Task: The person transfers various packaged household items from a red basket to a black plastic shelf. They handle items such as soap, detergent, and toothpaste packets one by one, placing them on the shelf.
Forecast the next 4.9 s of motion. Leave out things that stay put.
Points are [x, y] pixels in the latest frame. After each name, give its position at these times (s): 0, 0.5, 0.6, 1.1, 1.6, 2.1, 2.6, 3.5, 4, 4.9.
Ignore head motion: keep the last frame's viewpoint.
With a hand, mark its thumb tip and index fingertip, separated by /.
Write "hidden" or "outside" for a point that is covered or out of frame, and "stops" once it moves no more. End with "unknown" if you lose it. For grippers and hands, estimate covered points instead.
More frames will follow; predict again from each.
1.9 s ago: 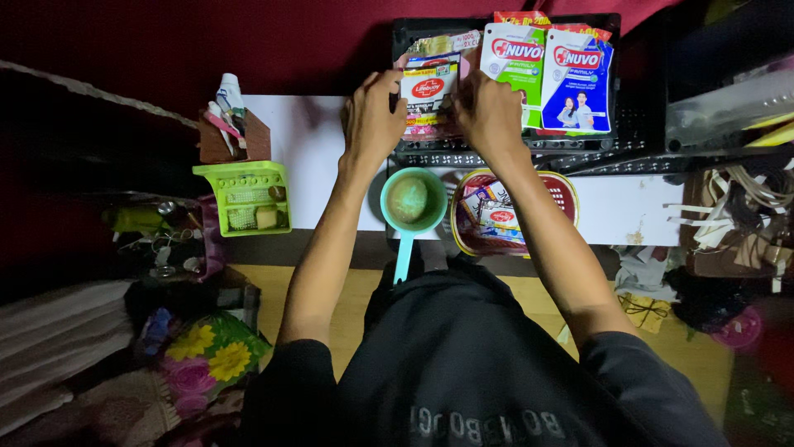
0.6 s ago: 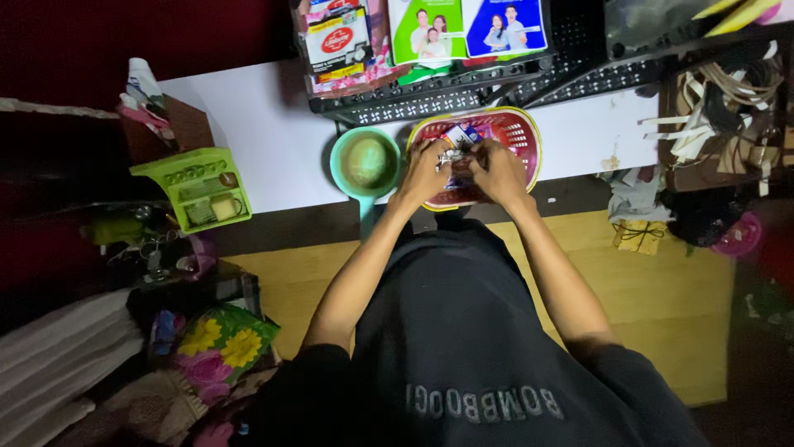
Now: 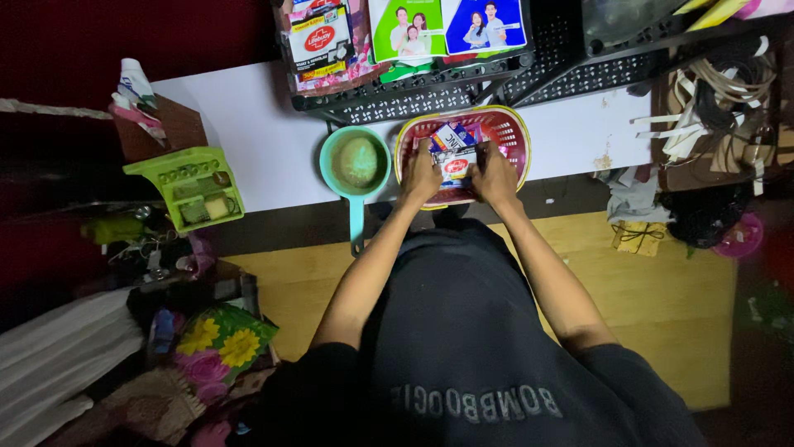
white and black Lifebuoy sachet: [457, 165] [458, 162] [457, 161] [421, 132] [346, 61] [315, 13] [321, 26] [331, 21] stops
left hand: [436, 165]/[427, 136] [447, 158]/[443, 134] [445, 156]/[446, 130] [398, 126]/[399, 112] [320, 81]/[308, 69] [282, 31]/[268, 18] [288, 33]/[270, 7] [378, 98]/[375, 81] [432, 151]/[431, 130] [442, 138]/[447, 129]
right hand: [472, 165]/[484, 148] [477, 152]/[480, 140] [476, 151]/[476, 141] [457, 118]/[465, 93] [390, 60]/[395, 56] [348, 6]/[357, 0] [347, 19]/[354, 5] [417, 81]/[424, 81] [466, 137]/[487, 109] [480, 133]/[489, 120]

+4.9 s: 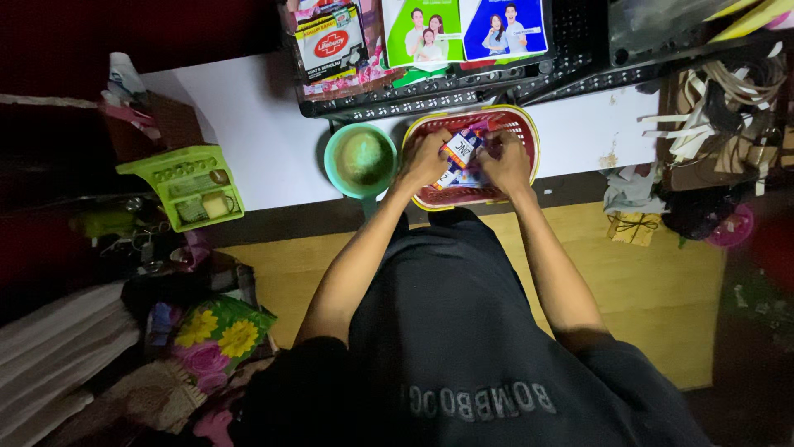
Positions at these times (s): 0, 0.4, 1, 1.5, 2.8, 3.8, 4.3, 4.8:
blue and white Zinc sachet strip: [455, 158] [439, 167] [408, 69] [352, 16] outside [320, 7] stops
left hand: [441, 155]/[447, 146] [435, 150]/[441, 134] [320, 96]/[307, 61] [294, 31]/[289, 18] [293, 0]/outside [422, 137]/[428, 112] [432, 149]/[435, 119] [429, 136]/[431, 118]
right hand: [481, 152]/[490, 139] [457, 160]/[461, 134] [413, 87]/[421, 76] [355, 28]/[361, 18] [341, 16]/outside [456, 119]/[465, 99] [469, 140]/[482, 117] [475, 138]/[491, 121]

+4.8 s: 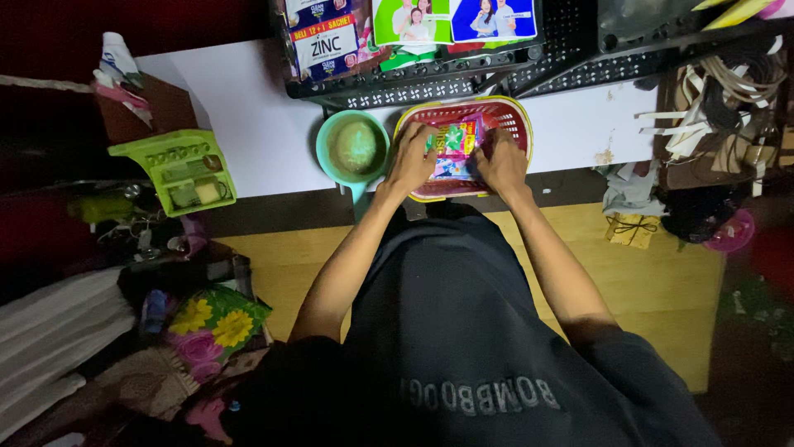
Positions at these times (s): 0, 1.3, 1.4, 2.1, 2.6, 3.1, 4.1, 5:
pink and green Rinso sachet: [452, 139] [457, 136] [460, 136] [465, 138] [489, 150] [562, 130] [649, 103] [674, 80]
left hand: [432, 149]/[434, 131] [454, 152]/[433, 122] [455, 149]/[431, 119] [456, 163]/[437, 142] [459, 164]/[463, 158] [537, 153]/[542, 146] [631, 134]/[631, 127] [624, 126]/[624, 116]
right hand: [478, 151]/[494, 134] [483, 147]/[503, 124] [484, 144]/[499, 128] [489, 135]/[493, 127] [522, 143]/[519, 144] [571, 158]/[570, 145] [666, 132]/[659, 119] [677, 97]/[672, 84]

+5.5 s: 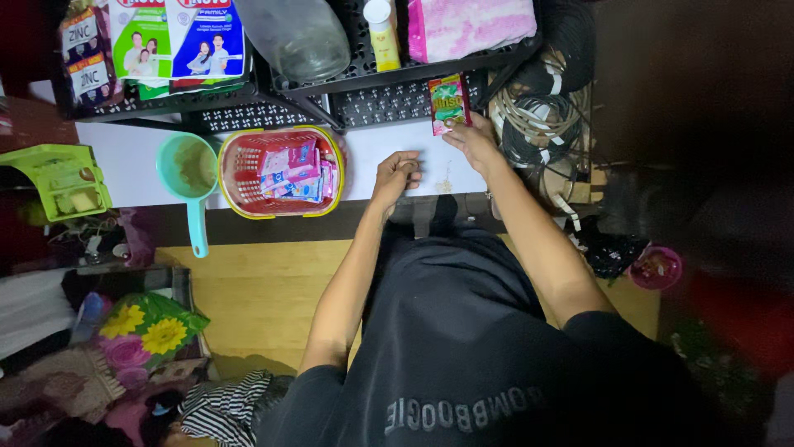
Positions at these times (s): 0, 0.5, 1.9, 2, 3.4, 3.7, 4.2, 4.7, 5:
red basket with yellow rim: [282, 171] [282, 171] [273, 171] [277, 172] [338, 170] [342, 168] [339, 170] stops
pink SoSoft sachet: [289, 161] [289, 161] [289, 161] [289, 161] [289, 161] [339, 161] [334, 163] [321, 154] [316, 154]
left hand: [414, 164]/[419, 156] [414, 164]/[420, 155] [254, 191]/[238, 178] [231, 196]/[209, 182] [319, 196]/[297, 169] [363, 185]/[334, 151] [355, 178]/[338, 152] [304, 171]/[304, 160] [262, 163]/[269, 157]
right hand: [450, 124]/[450, 114] [457, 118]/[464, 112] [339, 179]/[343, 173] [331, 182]/[338, 171] [376, 176]/[382, 156] [378, 174]/[381, 152] [378, 181]/[381, 158] [381, 181]/[384, 160] [362, 179]/[363, 146]

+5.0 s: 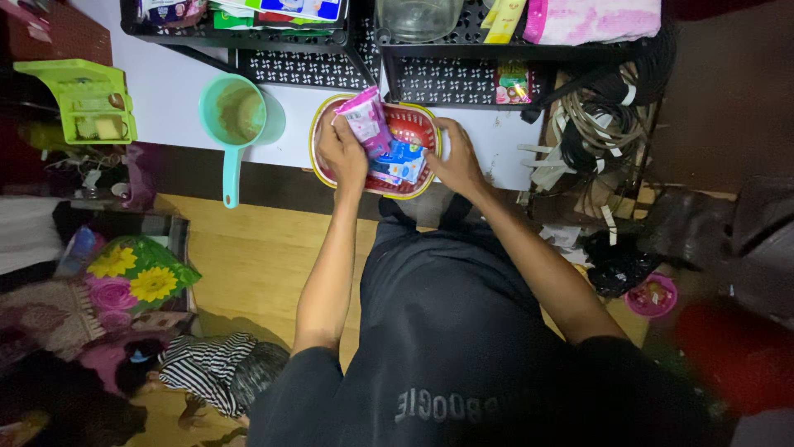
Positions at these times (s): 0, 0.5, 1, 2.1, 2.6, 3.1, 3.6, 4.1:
pink SoSoft sachet: [366, 122] [402, 144] [414, 154] [459, 121] [469, 111] [482, 92] [474, 79] [472, 82]
left hand: [340, 117]/[345, 112] [369, 117]/[384, 117] [381, 123]/[402, 116] [448, 113]/[454, 108] [456, 119]/[449, 99] [454, 115]/[451, 98] [437, 127]/[439, 114] [436, 128]/[438, 118]
right hand: [428, 154]/[438, 120] [405, 170]/[416, 116] [418, 163]/[417, 136] [458, 150]/[457, 130] [468, 139]/[470, 117] [481, 105]/[480, 88] [477, 69]/[477, 58] [474, 72]/[492, 53]

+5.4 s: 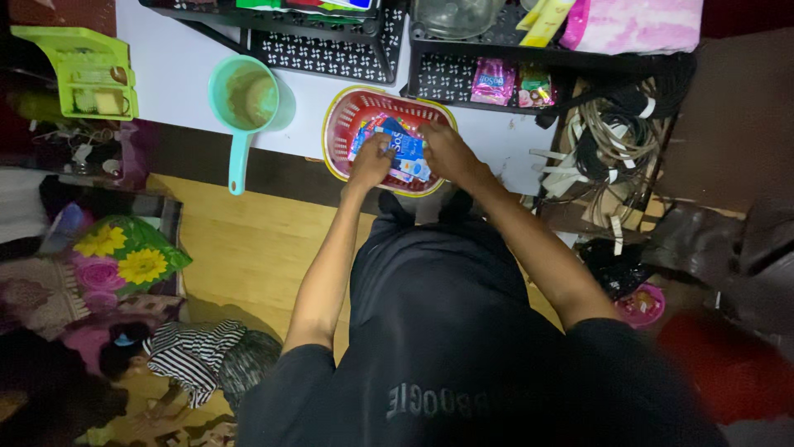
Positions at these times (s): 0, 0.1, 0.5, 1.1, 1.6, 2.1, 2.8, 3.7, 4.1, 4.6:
blue SoSoft sachet: [404, 151] [404, 150] [406, 150] [423, 134] [473, 125] [541, 102] [557, 82] [564, 86] stops
left hand: [392, 152]/[389, 139] [394, 153]/[391, 138] [390, 151]/[390, 136] [408, 154]/[395, 149] [454, 156]/[449, 141] [525, 132]/[526, 119] [525, 113]/[529, 101] [519, 111]/[522, 100] [505, 112]/[507, 103] [430, 119]/[434, 109]
right hand: [430, 147]/[420, 132] [425, 150]/[420, 141] [422, 150]/[418, 143] [437, 157]/[440, 150] [483, 158]/[486, 155] [565, 138]/[565, 135] [571, 98]/[571, 97] [571, 93]/[574, 93] [578, 93]/[578, 94] [530, 100]/[534, 97]

